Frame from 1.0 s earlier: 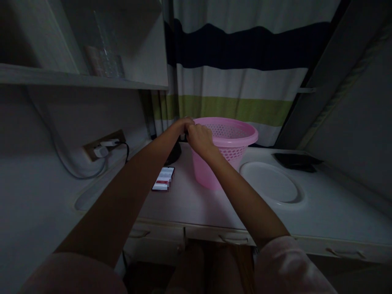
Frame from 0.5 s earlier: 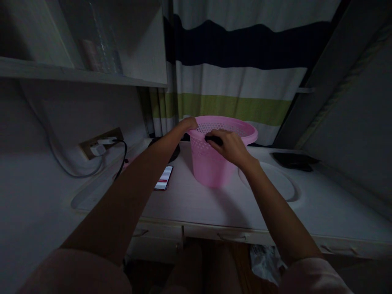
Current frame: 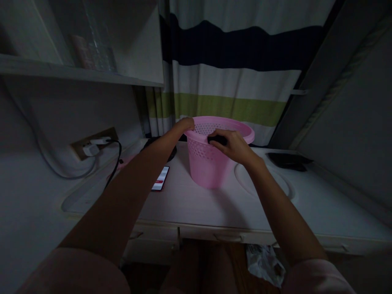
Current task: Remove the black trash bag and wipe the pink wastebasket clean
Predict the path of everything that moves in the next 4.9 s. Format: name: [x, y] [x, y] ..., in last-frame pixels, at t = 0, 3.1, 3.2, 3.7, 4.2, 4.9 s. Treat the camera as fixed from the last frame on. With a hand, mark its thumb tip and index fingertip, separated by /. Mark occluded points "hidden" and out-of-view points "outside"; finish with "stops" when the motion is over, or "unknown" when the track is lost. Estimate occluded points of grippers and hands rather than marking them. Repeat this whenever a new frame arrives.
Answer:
dark wiping cloth: [217, 140] [203, 139] [203, 139] [230, 144] [214, 141] [209, 141]
right hand: [211, 142]/[207, 138] [200, 140]/[199, 136] [200, 140]/[199, 135] [223, 146]/[216, 140] [209, 143]/[203, 138] [206, 143]/[201, 138]

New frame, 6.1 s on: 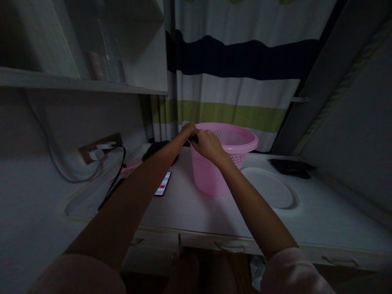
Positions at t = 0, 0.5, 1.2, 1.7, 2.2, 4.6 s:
dark wiping cloth: [194, 138] [210, 145] [226, 148] [209, 146] [239, 151] [211, 145]
right hand: [194, 140]/[193, 136] [207, 147]/[205, 141] [220, 151]/[215, 146] [207, 147]/[204, 142] [232, 154]/[227, 149] [209, 142]/[210, 142]

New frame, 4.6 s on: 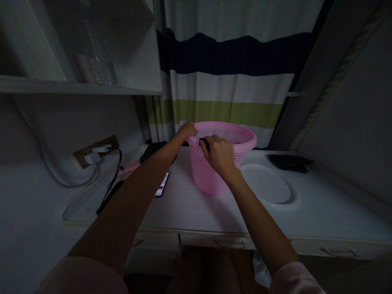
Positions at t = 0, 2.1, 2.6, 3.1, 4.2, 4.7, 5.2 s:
dark wiping cloth: [205, 144] [219, 148] [193, 139] [209, 148] [216, 149] [237, 149] [204, 145]
right hand: [202, 141]/[204, 141] [213, 149]/[207, 143] [192, 140]/[192, 137] [205, 148]/[201, 143] [211, 148]/[206, 143] [229, 149]/[223, 145] [202, 146]/[201, 141]

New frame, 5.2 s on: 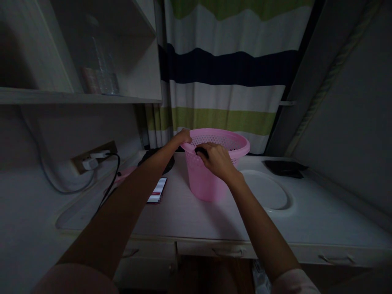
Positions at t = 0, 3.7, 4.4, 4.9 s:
dark wiping cloth: [202, 152] [205, 152] [213, 153] [187, 148]
right hand: [200, 152]/[198, 147] [201, 154]/[200, 151] [208, 156]/[208, 154] [187, 149]/[185, 144]

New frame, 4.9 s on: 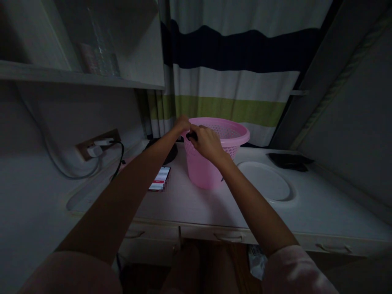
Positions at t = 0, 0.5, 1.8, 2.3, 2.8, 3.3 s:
dark wiping cloth: [192, 136] [189, 137] [194, 137] [197, 136] [195, 137] [203, 138]
right hand: [192, 137]/[190, 132] [192, 136]/[189, 131] [193, 138]/[192, 132] [195, 138]/[194, 132] [195, 139]/[193, 133] [200, 140]/[198, 135]

